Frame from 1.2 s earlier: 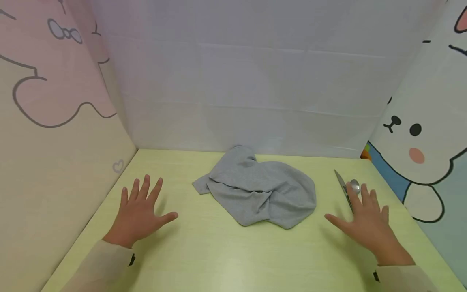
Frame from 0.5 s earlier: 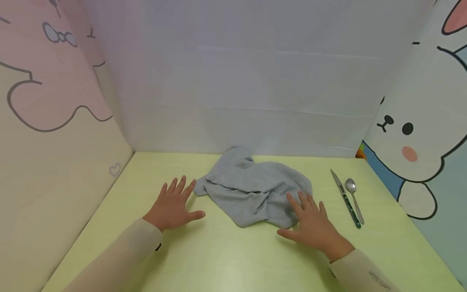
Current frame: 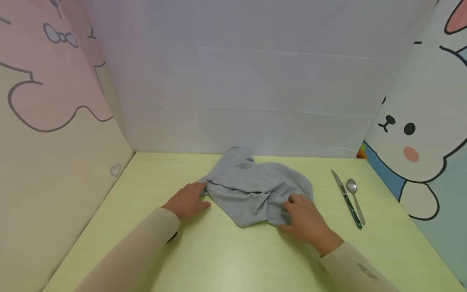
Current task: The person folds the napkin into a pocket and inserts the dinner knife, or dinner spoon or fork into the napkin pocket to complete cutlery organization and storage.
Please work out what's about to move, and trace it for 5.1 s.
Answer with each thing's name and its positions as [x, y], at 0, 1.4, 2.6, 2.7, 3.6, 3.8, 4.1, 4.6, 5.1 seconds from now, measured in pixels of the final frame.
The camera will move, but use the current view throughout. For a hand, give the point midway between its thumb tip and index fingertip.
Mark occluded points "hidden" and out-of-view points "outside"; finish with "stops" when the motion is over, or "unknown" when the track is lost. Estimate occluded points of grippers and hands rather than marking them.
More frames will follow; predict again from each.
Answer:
gray cloth napkin: [258, 191] [255, 188] [257, 196] [258, 196] [256, 193] [256, 199] [255, 205] [254, 201] [252, 199]
left hand: [207, 193] [188, 195] [187, 212] [187, 213] [184, 222] [187, 232] stops
right hand: [280, 219] [309, 204] [278, 235] [279, 235] [309, 213] [310, 215] [294, 225] [295, 219] [293, 213]

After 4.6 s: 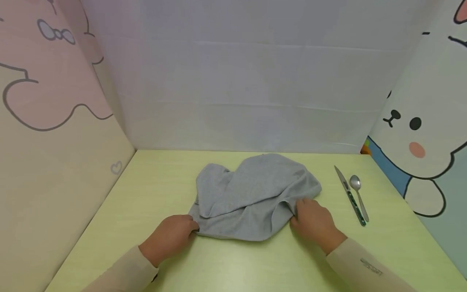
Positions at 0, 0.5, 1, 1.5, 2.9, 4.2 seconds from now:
gray cloth napkin: [255, 199] [253, 197] [251, 194] [249, 197] [252, 214] [256, 218]
left hand: [190, 234] [188, 233] [185, 232] [178, 238] [185, 240] [180, 250]
right hand: [297, 217] [295, 211] [317, 181] [332, 206] [275, 183] [284, 166]

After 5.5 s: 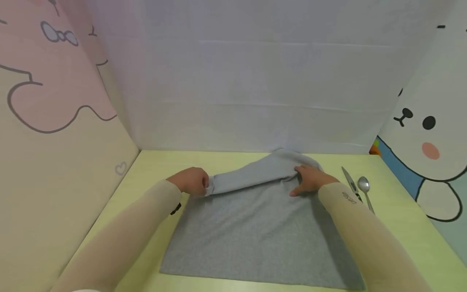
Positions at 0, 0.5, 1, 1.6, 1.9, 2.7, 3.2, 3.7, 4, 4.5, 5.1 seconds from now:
left hand: [201, 191] [198, 154] [208, 191] [198, 198] [204, 190] [202, 192] [202, 192] [202, 188] [203, 185] stops
right hand: [292, 181] [293, 182] [298, 181] [298, 185] [298, 184] [297, 164] [302, 170] [299, 175] [300, 174] stops

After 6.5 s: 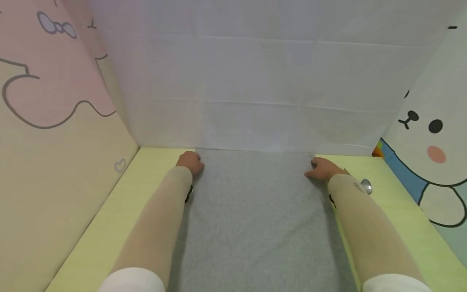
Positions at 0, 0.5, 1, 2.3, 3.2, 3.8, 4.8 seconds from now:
gray cloth napkin: [257, 221] [259, 219] [259, 220] [255, 215] [253, 218] [253, 233] [254, 245]
left hand: [198, 161] [199, 153] [202, 159] [189, 142] [183, 156] [174, 189] [155, 246]
right hand: [308, 167] [313, 157] [312, 156] [319, 148] [323, 157] [334, 188] [355, 256]

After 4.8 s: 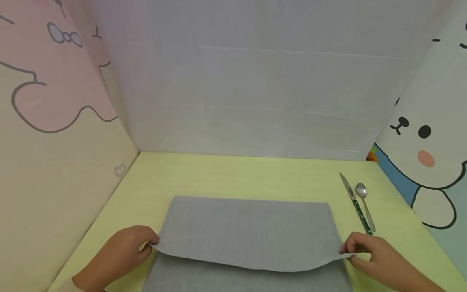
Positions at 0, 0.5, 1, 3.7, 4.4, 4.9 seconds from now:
left hand: [153, 245] [145, 271] [154, 278] outside outside [171, 273]
right hand: [348, 255] [349, 281] unknown

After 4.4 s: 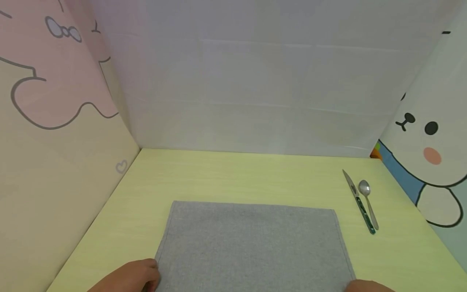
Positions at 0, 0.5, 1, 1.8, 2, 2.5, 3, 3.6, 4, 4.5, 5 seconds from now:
left hand: outside [172, 269] [173, 265] [238, 223] [251, 227] [247, 227] [248, 229] [233, 228] [214, 227] unknown

